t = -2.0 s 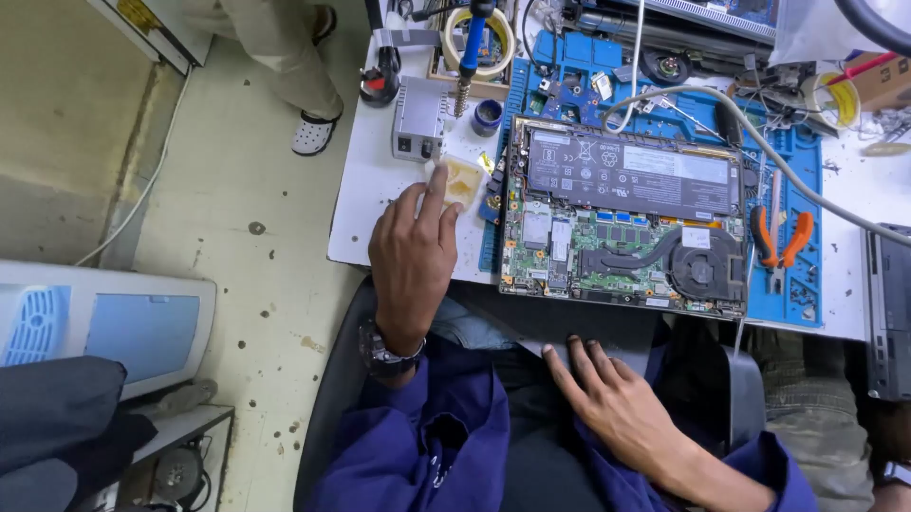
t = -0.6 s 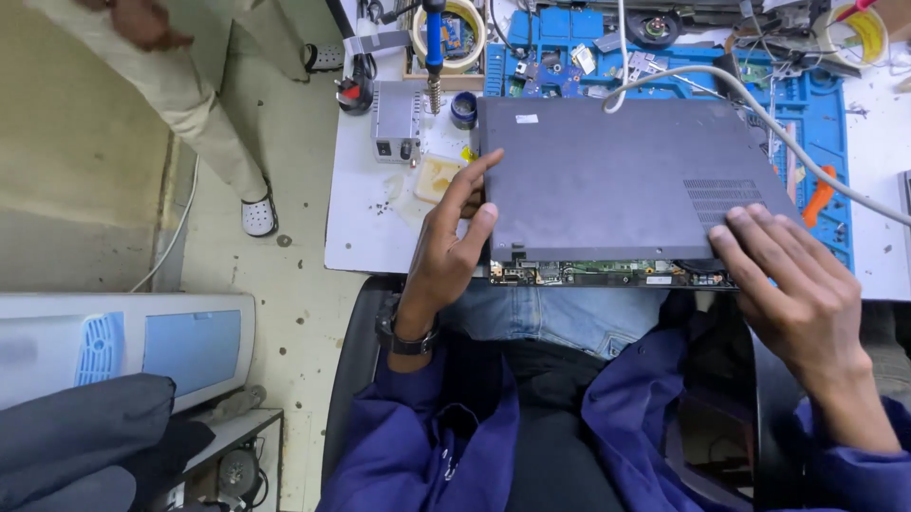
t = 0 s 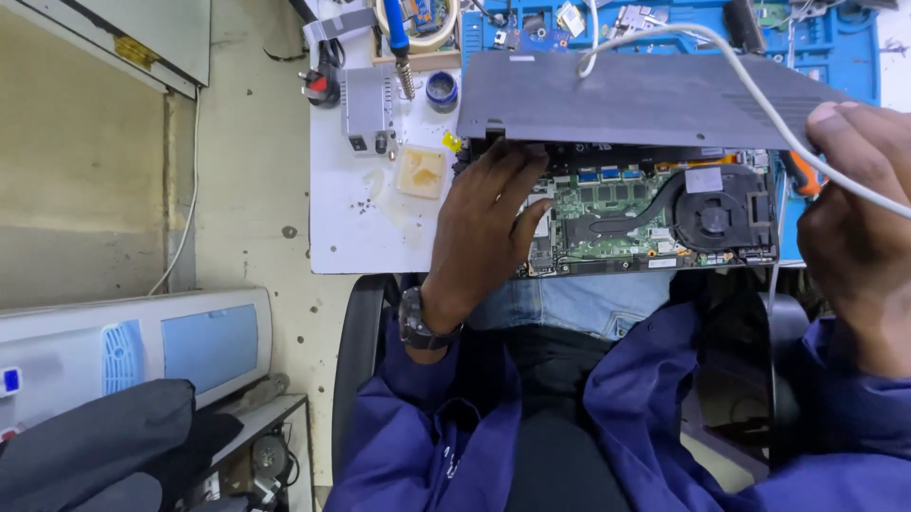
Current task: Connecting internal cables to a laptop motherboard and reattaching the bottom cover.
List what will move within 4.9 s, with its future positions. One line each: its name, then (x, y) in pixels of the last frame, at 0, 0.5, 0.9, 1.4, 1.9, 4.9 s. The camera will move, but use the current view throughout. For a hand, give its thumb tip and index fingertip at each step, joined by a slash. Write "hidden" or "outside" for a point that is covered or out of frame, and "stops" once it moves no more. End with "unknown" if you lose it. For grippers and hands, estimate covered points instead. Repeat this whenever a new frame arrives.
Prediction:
dark grey laptop bottom cover: (655, 102) (652, 113) (656, 116) (654, 112) (653, 113) (665, 408)
left hand: (549, 199)/(543, 157) (570, 203)/(574, 170) (568, 203)/(572, 176) (570, 198)/(573, 175) (573, 209)/(573, 182) (531, 188)/(564, 156)
right hand: (860, 153)/(821, 114) (846, 156)/(823, 137) (859, 165)/(823, 137) (845, 150)/(816, 140) (864, 154)/(819, 137) outside/(903, 470)

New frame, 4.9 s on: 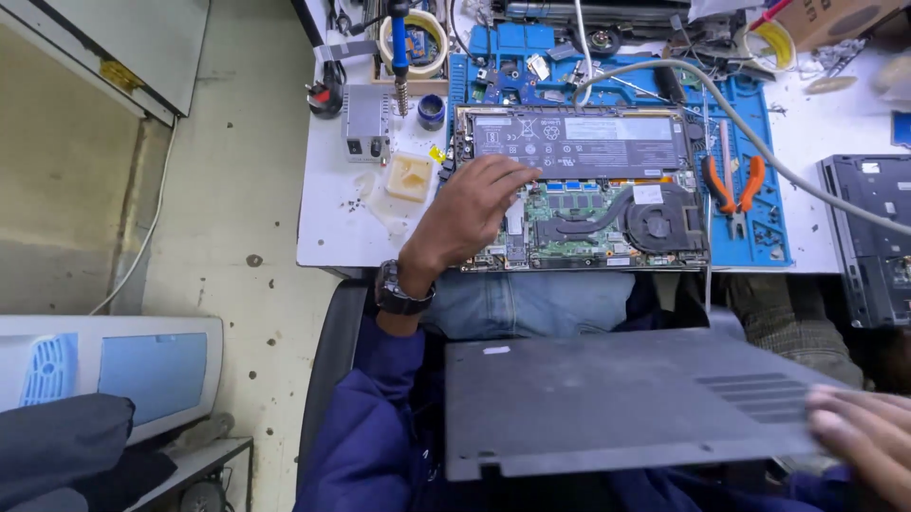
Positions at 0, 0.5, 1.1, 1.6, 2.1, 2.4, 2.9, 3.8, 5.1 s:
dark grey laptop bottom cover: (626, 401) (553, 398) stops
left hand: (510, 197)/(538, 170) (508, 225)/(506, 200) (484, 199)/(480, 198) (484, 199)/(480, 199) (485, 202)/(479, 201) (486, 202)/(480, 200) (479, 195)/(478, 197) (489, 197)/(486, 201) (487, 195)/(484, 201)
right hand: (840, 478)/(815, 416) (631, 343)/(600, 311) (536, 187)/(534, 178) (534, 178)/(526, 180) (537, 173)/(525, 182) (540, 173)/(524, 182) (560, 181)/(522, 183) (567, 168)/(531, 176) (542, 182)/(529, 179)

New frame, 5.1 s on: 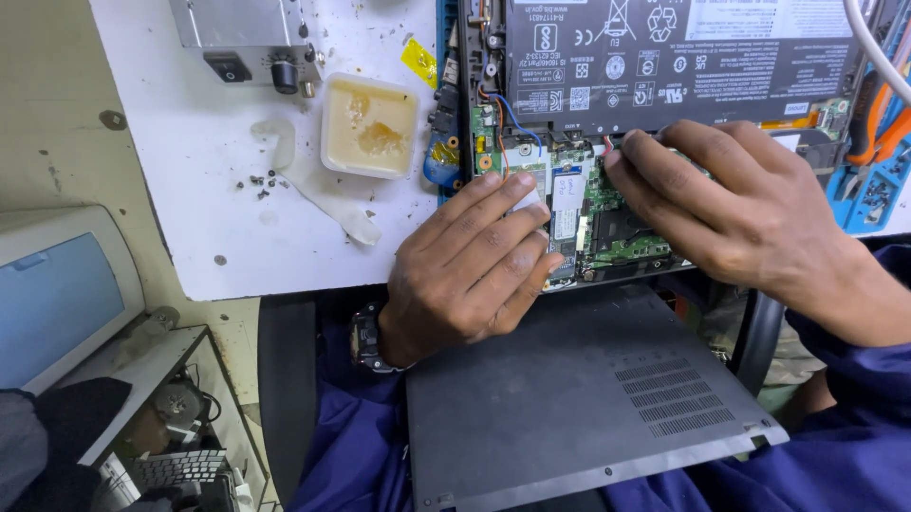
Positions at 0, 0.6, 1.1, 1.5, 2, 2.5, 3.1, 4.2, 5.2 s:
left hand: (564, 250)/(546, 239) (564, 251)/(546, 239) (566, 255)/(546, 239) (567, 252)/(548, 238) (565, 248)/(547, 234) (566, 254)/(550, 235) (566, 253)/(553, 238) (553, 252)/(535, 216) (507, 196)/(495, 176)
right hand: (638, 165)/(615, 158) (639, 181)/(610, 166) (694, 174)/(607, 160) (641, 157)/(616, 156) (663, 177)/(605, 154) (693, 181)/(609, 160) (684, 194)/(609, 163) (686, 220)/(628, 161) (557, 174)/(526, 138)

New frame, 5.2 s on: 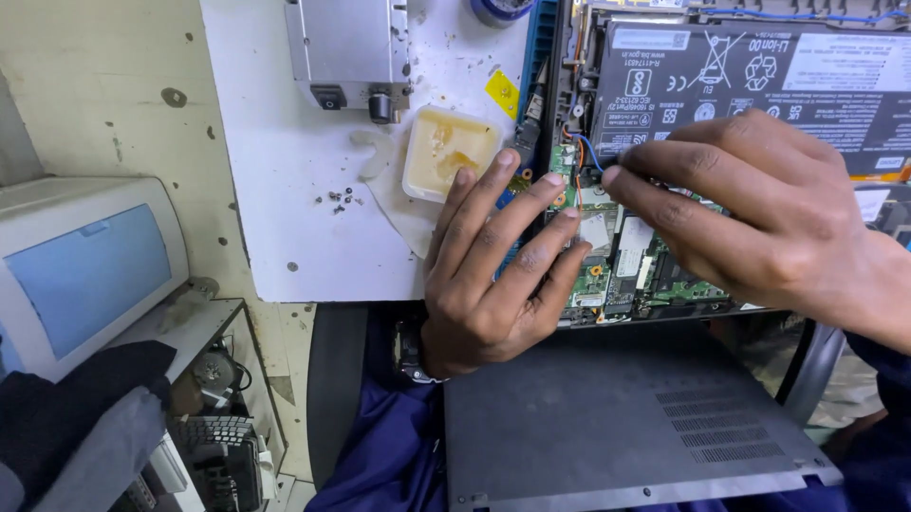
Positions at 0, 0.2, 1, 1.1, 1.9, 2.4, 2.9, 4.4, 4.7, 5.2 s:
left hand: (587, 235)/(577, 214) (586, 234)/(576, 215) (586, 229)/(572, 213) (588, 232)/(576, 200) (608, 238)/(593, 170) (606, 235)/(594, 190) (590, 230)/(592, 197) (600, 224)/(600, 181) (609, 222)/(608, 172) (610, 217)/(602, 173)
right hand: (641, 219)/(611, 178) (621, 216)/(600, 192) (613, 221)/(588, 202) (614, 223)/(590, 207) (607, 242)/(596, 213) (621, 235)/(600, 221) (620, 261)/(615, 245) (662, 244)/(667, 229) (638, 243)/(633, 227) (601, 252)/(612, 219)

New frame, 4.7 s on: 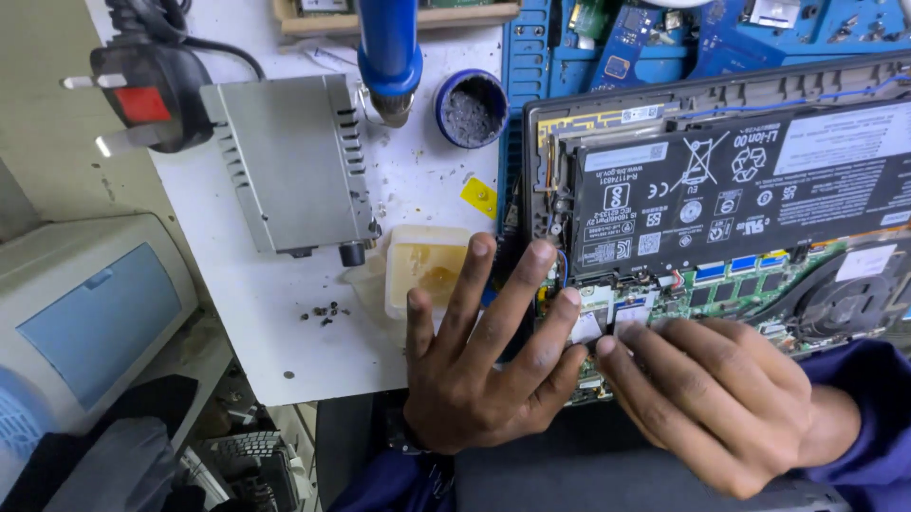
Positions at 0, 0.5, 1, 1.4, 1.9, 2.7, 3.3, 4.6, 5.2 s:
left hand: (583, 351)/(580, 296) (587, 333)/(576, 291) (580, 328)/(578, 285) (582, 323)/(575, 285) (581, 312)/(582, 293) (576, 325)/(586, 290) (576, 318)/(584, 287) (562, 321)/(573, 299) (572, 320)/(576, 296)
right hand: (615, 371)/(610, 347) (581, 367)/(590, 330) (579, 359)/(591, 325) (589, 354)/(592, 320) (596, 342)/(603, 311) (604, 282)/(610, 278) (598, 293)/(613, 278) (596, 296)/(617, 284) (599, 304)/(616, 286)

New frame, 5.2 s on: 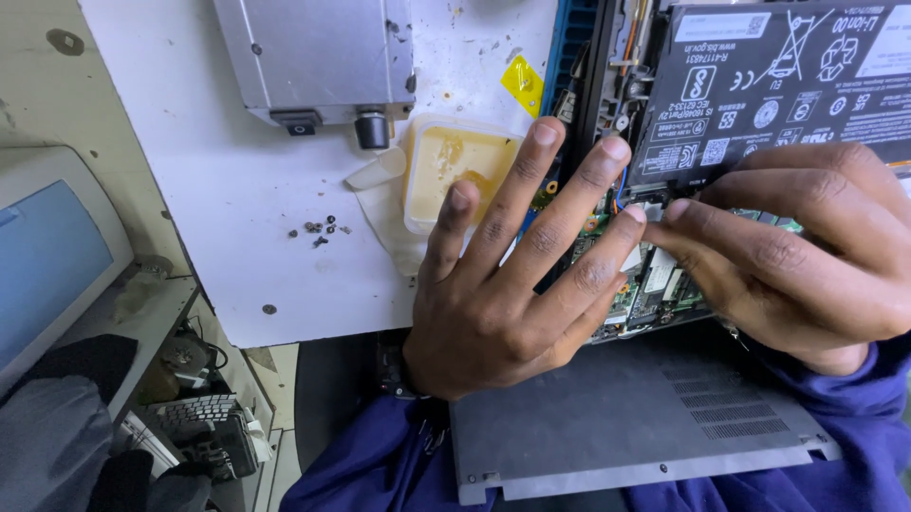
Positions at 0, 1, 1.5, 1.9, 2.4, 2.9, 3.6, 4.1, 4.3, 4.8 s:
left hand: (631, 241)/(639, 213) (634, 241)/(642, 212) (626, 243)/(639, 211) (617, 247)/(647, 210) (625, 249)/(654, 206) (631, 264)/(648, 204) (634, 260)/(650, 202) (632, 261)/(652, 203) (639, 261)/(645, 194) (628, 257)/(643, 196)
right hand: (650, 229)/(675, 206) (642, 219)/(673, 225) (638, 212)/(678, 198) (630, 215)/(671, 200) (624, 218)/(666, 214) (618, 212)/(665, 222) (625, 214)/(662, 229) (635, 208)/(668, 223) (640, 268)/(677, 239) (618, 272)/(619, 245)

